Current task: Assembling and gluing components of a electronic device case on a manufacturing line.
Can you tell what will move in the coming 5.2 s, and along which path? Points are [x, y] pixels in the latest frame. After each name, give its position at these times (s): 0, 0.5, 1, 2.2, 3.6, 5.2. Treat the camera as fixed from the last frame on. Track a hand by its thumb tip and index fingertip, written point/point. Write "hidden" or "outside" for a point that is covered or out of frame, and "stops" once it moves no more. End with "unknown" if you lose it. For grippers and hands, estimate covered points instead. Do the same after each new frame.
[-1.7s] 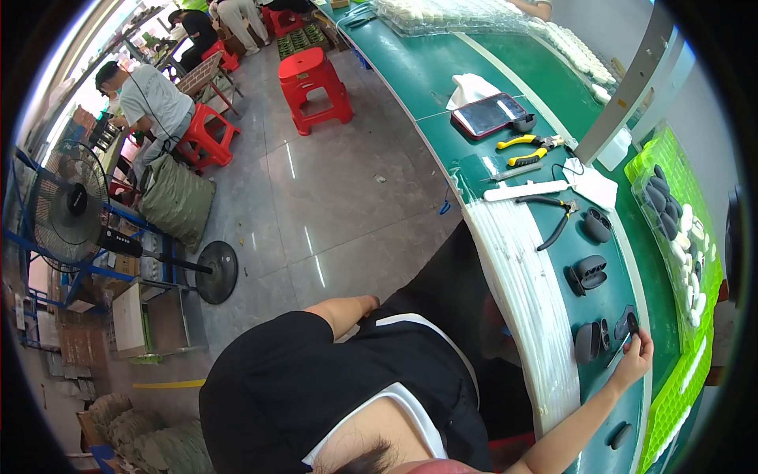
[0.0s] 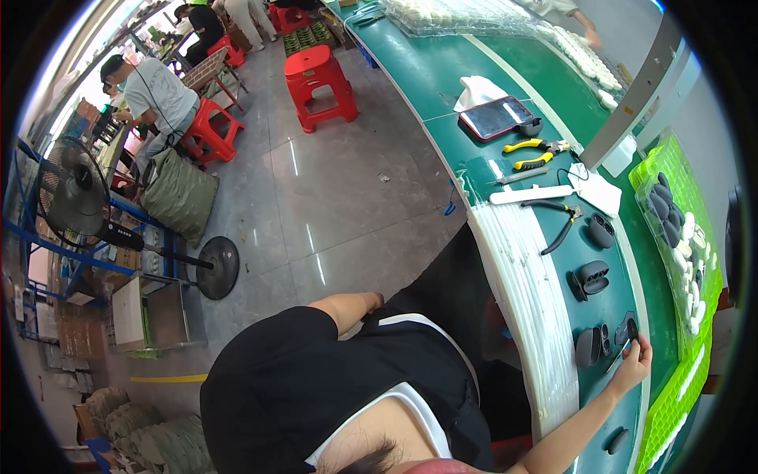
dark gray earbud charging case with hinged lid: hidden hidden hidden hidden [369, 291] [242, 121]
left hand: [377, 316]/[375, 312] [375, 314]/[374, 312] [375, 317]/[375, 314] [372, 319]/[371, 314] [372, 287]/[371, 281] [232, 108]/[216, 98]

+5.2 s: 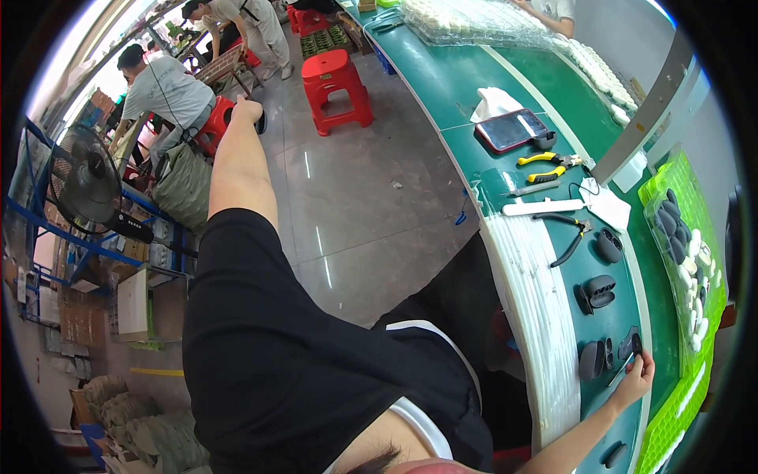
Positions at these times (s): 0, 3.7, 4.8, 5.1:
dark gray earbud charging case with hinged lid: [259, 121] [260, 174] [150, 419] outside
dark gray oval lid insert: [637, 344] [636, 344] [538, 361] [527, 367]
left hand: [249, 107]/[234, 96] [251, 158]/[243, 150] [135, 424]/[128, 434] outside
right hand: [638, 355]/[640, 349] [638, 355]/[640, 349] [558, 355]/[557, 352] [546, 366]/[541, 365]

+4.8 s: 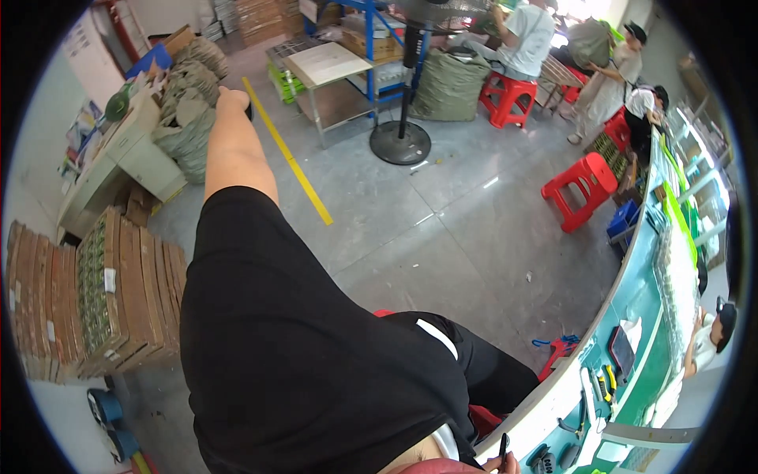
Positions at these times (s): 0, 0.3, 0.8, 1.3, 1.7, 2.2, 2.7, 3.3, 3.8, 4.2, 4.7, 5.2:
dark gray earbud charging case with hinged lid: [249, 110] [172, 142] [237, 194] [305, 243] [360, 266] [363, 275] [365, 284] hidden hidden hidden [366, 290] [353, 285]
left hand: [238, 94]/[217, 88] [153, 130]/[150, 128] [163, 109]/[162, 111] [309, 234]/[310, 232] [369, 259]/[366, 257] [344, 276]/[341, 276] [368, 277]/[365, 277] [360, 282]/[359, 283] [363, 285]/[362, 286] [364, 285]/[362, 285] [368, 285]/[367, 284] [362, 283]/[360, 280]
right hand: [514, 456]/[516, 454] [508, 452]/[507, 448] [497, 455]/[502, 451] [496, 454]/[504, 450] [499, 456]/[505, 450] [503, 457]/[513, 456] [506, 458]/[513, 457] [509, 455]/[512, 455] [507, 458]/[510, 456] [507, 459]/[510, 454] [503, 463]/[509, 459] [496, 457]/[503, 453]

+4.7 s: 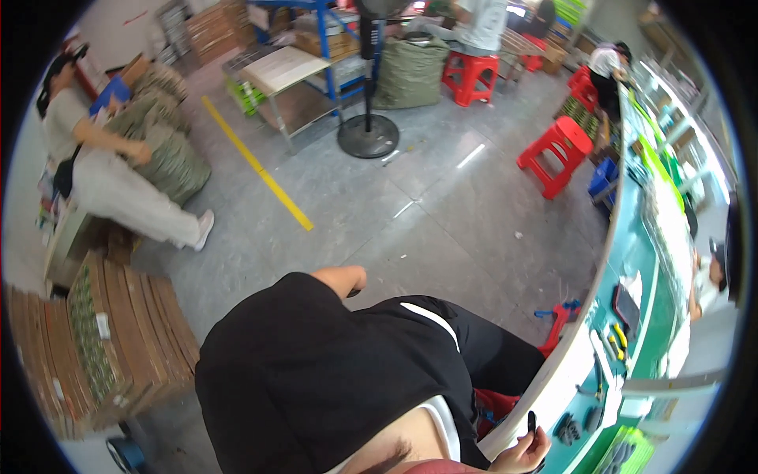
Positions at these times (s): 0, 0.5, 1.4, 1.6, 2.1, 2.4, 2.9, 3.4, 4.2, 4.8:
dark gray earbud charging case with hinged lid: [354, 290] [341, 289] [554, 335] [578, 371] [590, 451] [592, 453] [593, 437] [561, 456] [564, 462] [555, 465]
dark gray oval lid insert: [532, 423] [522, 419] [523, 408] [521, 407] [528, 406] [535, 415] [557, 468] outside outside outside
left hand: [355, 285]/[353, 285] [349, 284]/[345, 282] [579, 336]/[578, 337] [598, 374]/[595, 377] [600, 458]/[594, 463] [604, 455]/[595, 462] [602, 438]/[595, 446] [560, 467]/[553, 473] [570, 457]/[568, 455] [565, 465]/[563, 461]
right hand: [531, 434]/[536, 429] [523, 431]/[529, 425] [523, 417]/[530, 412] [521, 415]/[528, 411] [521, 418]/[530, 414] [527, 422]/[536, 422] [552, 472]/[562, 470] outside outside [538, 472]/[533, 469]

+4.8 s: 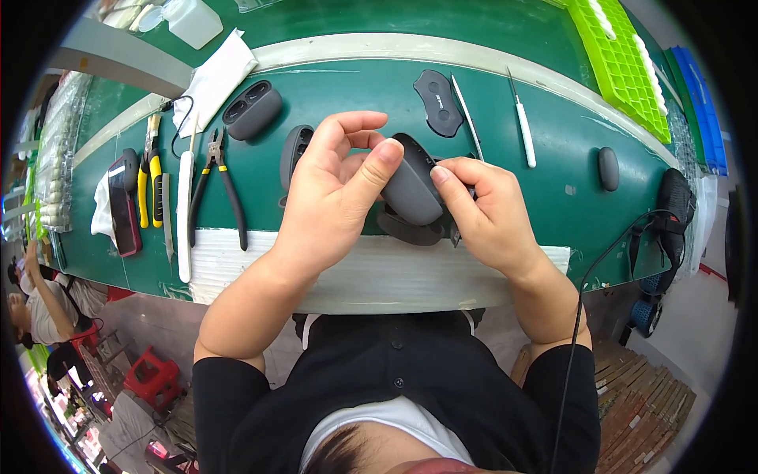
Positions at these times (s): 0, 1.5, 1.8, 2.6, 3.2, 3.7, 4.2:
dark gray earbud charging case with hinged lid: [411, 181] [293, 84] [324, 88] [402, 147] stops
dark gray earbud charging case with hinged lid: [296, 156] [296, 156] [296, 156] [309, 158] [318, 151] [323, 140] [347, 130]
dark gray earbud charging case with hinged lid: [411, 230] [411, 230] [413, 220] [408, 220] [409, 218] [410, 213] [464, 110]
dark gray oval lid insert: [459, 219] [477, 216] hidden hidden hidden hidden [473, 212]
left hand: [400, 150]/[386, 121] [271, 76]/[265, 57] [307, 89]/[290, 57] [306, 153]/[305, 114] [296, 120]/[290, 123] [306, 116]/[302, 113] [334, 103]/[323, 101]
right hand: [439, 176]/[433, 177] [465, 189]/[486, 180] [430, 207]/[439, 192] [427, 203]/[429, 192] [430, 200]/[430, 190] [439, 190]/[437, 181] [497, 105]/[498, 93]

